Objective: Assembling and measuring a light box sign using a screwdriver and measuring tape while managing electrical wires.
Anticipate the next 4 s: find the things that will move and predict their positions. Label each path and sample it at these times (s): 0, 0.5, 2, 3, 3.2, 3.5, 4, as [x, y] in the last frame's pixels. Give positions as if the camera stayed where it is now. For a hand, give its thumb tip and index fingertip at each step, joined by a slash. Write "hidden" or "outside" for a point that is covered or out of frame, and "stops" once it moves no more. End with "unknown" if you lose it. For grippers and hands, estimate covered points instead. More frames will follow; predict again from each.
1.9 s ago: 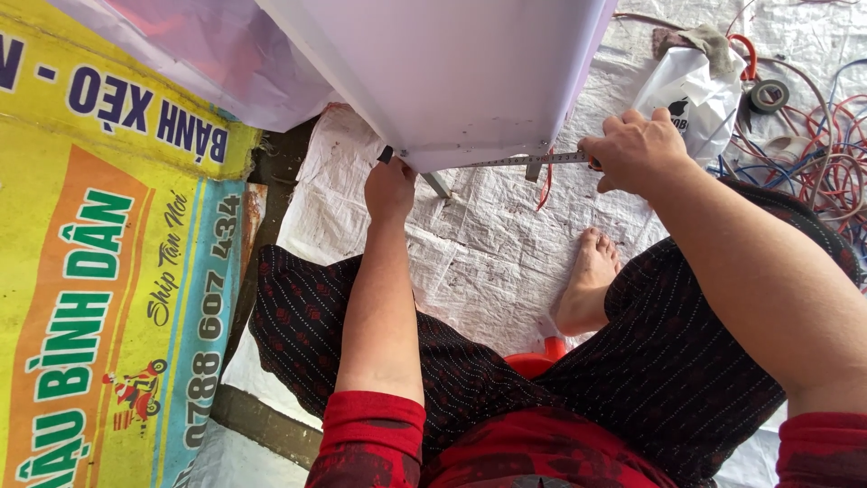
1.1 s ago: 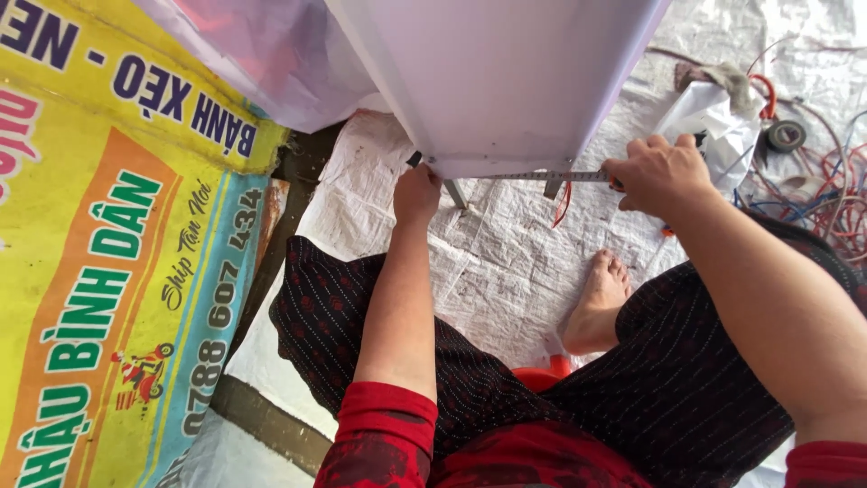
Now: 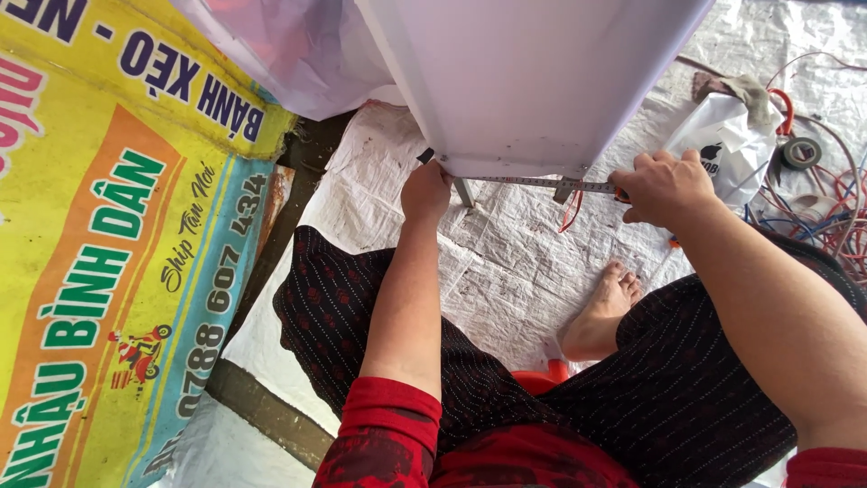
black and orange tape measure: [622, 190] [617, 197] [622, 227] outside outside outside [743, 61]
left hand: [451, 176]/[447, 182] [450, 182]/[447, 189] [582, 218]/[571, 221] [718, 205]/[700, 184] [692, 181]/[679, 165] [635, 195]/[626, 183] [584, 240]/[583, 227]
right hand: [630, 218]/[621, 182] [625, 225]/[616, 188] [633, 253]/[613, 206] outside outside outside [739, 65]/[745, 41]

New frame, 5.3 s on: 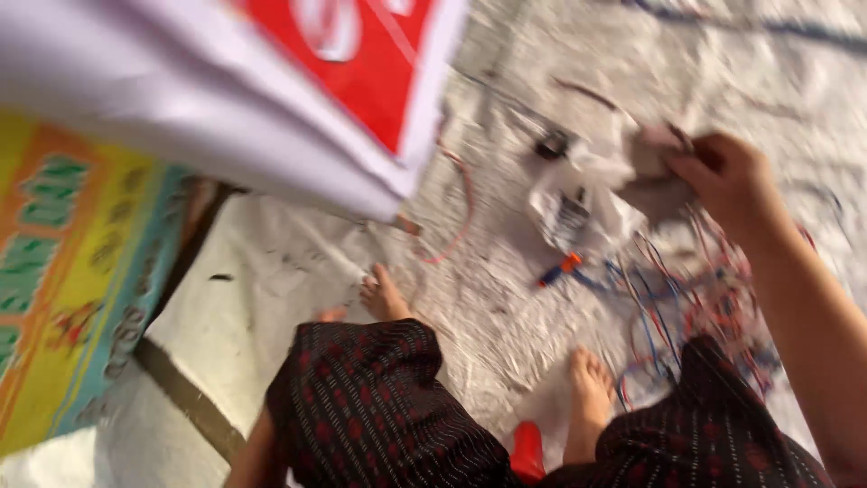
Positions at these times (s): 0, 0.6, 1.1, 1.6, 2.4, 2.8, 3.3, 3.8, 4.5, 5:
gray cleaning rag: [658, 169] [238, 334] hidden outside [515, 329] [497, 311] [516, 235] [527, 239] stops
white printed plastic bag: [583, 197] [583, 197] [583, 197] [583, 197] [583, 197] [583, 197] [583, 197] [583, 197] [583, 197] [530, 216]
left hand: [343, 298]/[346, 280] [101, 391]/[159, 329] unknown
right hand: [678, 164]/[682, 155] [362, 396]/[344, 368] unknown

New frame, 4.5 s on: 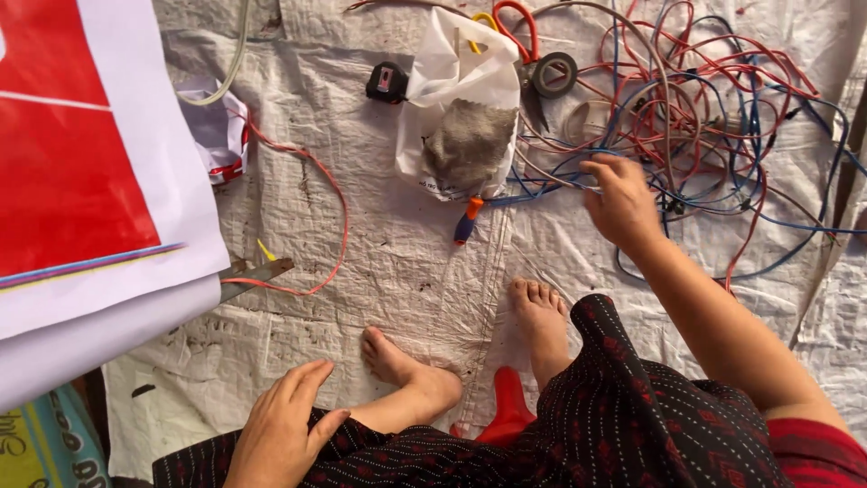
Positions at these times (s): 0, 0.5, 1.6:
white printed plastic bag: [458, 95] [457, 109] [439, 133]
left hand: [341, 415]/[328, 365] [348, 425]/[336, 377] [350, 432]/[335, 380]
right hand: [589, 191]/[586, 165] [489, 170]/[496, 153] [546, 151]/[545, 137]

